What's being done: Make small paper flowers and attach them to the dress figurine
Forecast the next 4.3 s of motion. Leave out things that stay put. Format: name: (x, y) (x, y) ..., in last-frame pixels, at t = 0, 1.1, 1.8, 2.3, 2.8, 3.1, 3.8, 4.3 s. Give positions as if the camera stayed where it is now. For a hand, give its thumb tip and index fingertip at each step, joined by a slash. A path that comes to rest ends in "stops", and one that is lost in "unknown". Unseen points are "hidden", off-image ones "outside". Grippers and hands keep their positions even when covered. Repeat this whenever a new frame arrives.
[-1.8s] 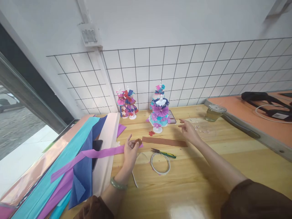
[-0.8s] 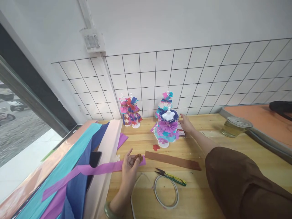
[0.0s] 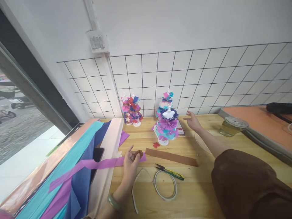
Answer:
small brown paper flower: (140, 153) (136, 155) (138, 161) (143, 170) (146, 171) (147, 173) (149, 174) (152, 174)
thin white tape roll: (165, 185) (164, 185) (183, 182) (224, 186) (239, 191) (246, 198) stops
yellow-green thread snips: (170, 172) (170, 172) (170, 172) (170, 172) (170, 172) (165, 174) (176, 184) (176, 184)
left hand: (139, 153)/(133, 145) (137, 155)/(128, 145) (136, 163)/(132, 153) (142, 171)/(139, 158) (144, 173)/(141, 159) (145, 175)/(142, 160) (148, 179)/(145, 163) (151, 178)/(147, 164)

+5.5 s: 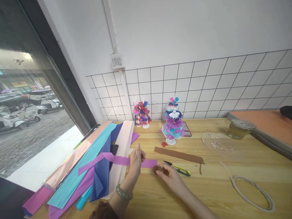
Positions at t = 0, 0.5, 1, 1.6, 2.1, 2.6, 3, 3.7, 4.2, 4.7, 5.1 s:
small brown paper flower: (156, 169) (154, 175) (151, 175) (152, 173) stops
red, blue and purple dress figurine: (145, 114) (145, 114) (145, 114) (146, 113) (143, 126) (145, 131) (145, 134) (145, 135) (146, 133) stops
left hand: (140, 145)/(144, 158) (139, 112)/(140, 117) (146, 97)/(144, 99) (143, 98)/(143, 98) (142, 104)/(142, 103) (144, 110)/(144, 110) (145, 115)/(146, 113) (145, 118)/(146, 114) (144, 118)/(146, 113) stops
right hand: (156, 171)/(154, 170) (155, 178)/(151, 178) (155, 178)/(151, 177) (155, 176)/(151, 176) (155, 176)/(151, 176) (154, 176)/(151, 176) (154, 176)/(150, 175) stops

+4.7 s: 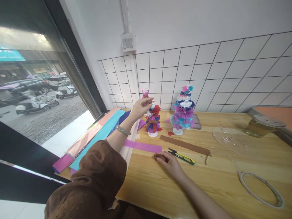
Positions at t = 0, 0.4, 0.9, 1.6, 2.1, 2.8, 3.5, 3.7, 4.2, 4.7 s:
thin white tape roll: (261, 190) (261, 190) (261, 190) (261, 190) (261, 190) (261, 190) (261, 190) (261, 190) (241, 187) (228, 176)
left hand: (152, 105)/(155, 99) (152, 106)/(154, 98) (142, 110)/(140, 103) (144, 133)/(142, 130) (145, 136)/(144, 134) (147, 138)/(147, 137) (171, 164)/(172, 161) (200, 184)/(201, 188) (206, 187)/(207, 176) (203, 185)/(201, 167)
right hand: (158, 158)/(155, 157) (158, 158)/(155, 157) (158, 157)/(155, 155) (158, 155)/(155, 157) (162, 152)/(159, 154) (209, 159)/(212, 151) (213, 180)/(218, 177) (203, 195)/(204, 198) (199, 210)/(195, 210) (227, 187)/(222, 183)

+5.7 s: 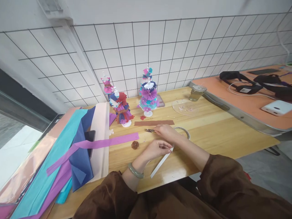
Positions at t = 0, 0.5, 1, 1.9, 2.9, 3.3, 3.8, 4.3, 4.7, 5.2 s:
yellow-green thread snips: (171, 138) (182, 140) (183, 151) (183, 150) (180, 149) (180, 149) (178, 146) (175, 147) (169, 158) (162, 155)
cut strip of white tape: hidden hidden hidden (170, 165) (170, 167) (170, 167) (167, 164) (168, 143) (160, 140) (157, 137)
left hand: (173, 152)/(172, 149) (174, 151)/(170, 144) (174, 151)/(174, 149) (174, 152)/(174, 145) (175, 154)/(176, 146) (174, 154)/(174, 141) (169, 149)/(166, 133) (171, 150)/(163, 130) (162, 138)/(153, 125) (147, 137)/(145, 124)

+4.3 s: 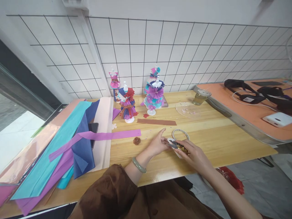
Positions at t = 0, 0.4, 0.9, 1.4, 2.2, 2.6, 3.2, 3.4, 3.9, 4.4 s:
yellow-green thread snips: (178, 145) (171, 156) (165, 152) (157, 156) stops
cut strip of white tape: (170, 142) (163, 138) (162, 134) (146, 125) (137, 130) (130, 120) stops
left hand: (173, 148)/(165, 129) (165, 136)/(156, 123) (152, 133)/(150, 121) (145, 136)/(145, 123) (124, 121)/(117, 118) (125, 118)/(121, 117) (126, 121)/(121, 116) stops
right hand: (178, 151)/(175, 143) (174, 160)/(169, 152) (166, 147)/(163, 142) (148, 126)/(146, 127) (135, 122)/(134, 122) (129, 119)/(130, 121) stops

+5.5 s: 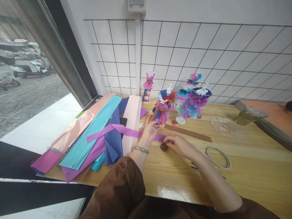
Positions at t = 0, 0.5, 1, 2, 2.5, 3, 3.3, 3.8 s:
small brown paper flower: (164, 147) (162, 145) (160, 124) (158, 121) stops
left hand: (158, 121)/(152, 116) (157, 121)/(153, 117) (159, 122)/(154, 116) (157, 122)/(152, 115) (159, 122)/(150, 114) (157, 120)/(150, 114) (157, 120)/(150, 114) (152, 117)/(152, 115)
right hand: (167, 143)/(164, 144) (167, 146)/(165, 148) (164, 126)/(162, 127) (162, 122)/(161, 121) (161, 123)/(159, 122) (162, 122)/(161, 121) (159, 121)/(161, 121) (159, 120)/(162, 120)

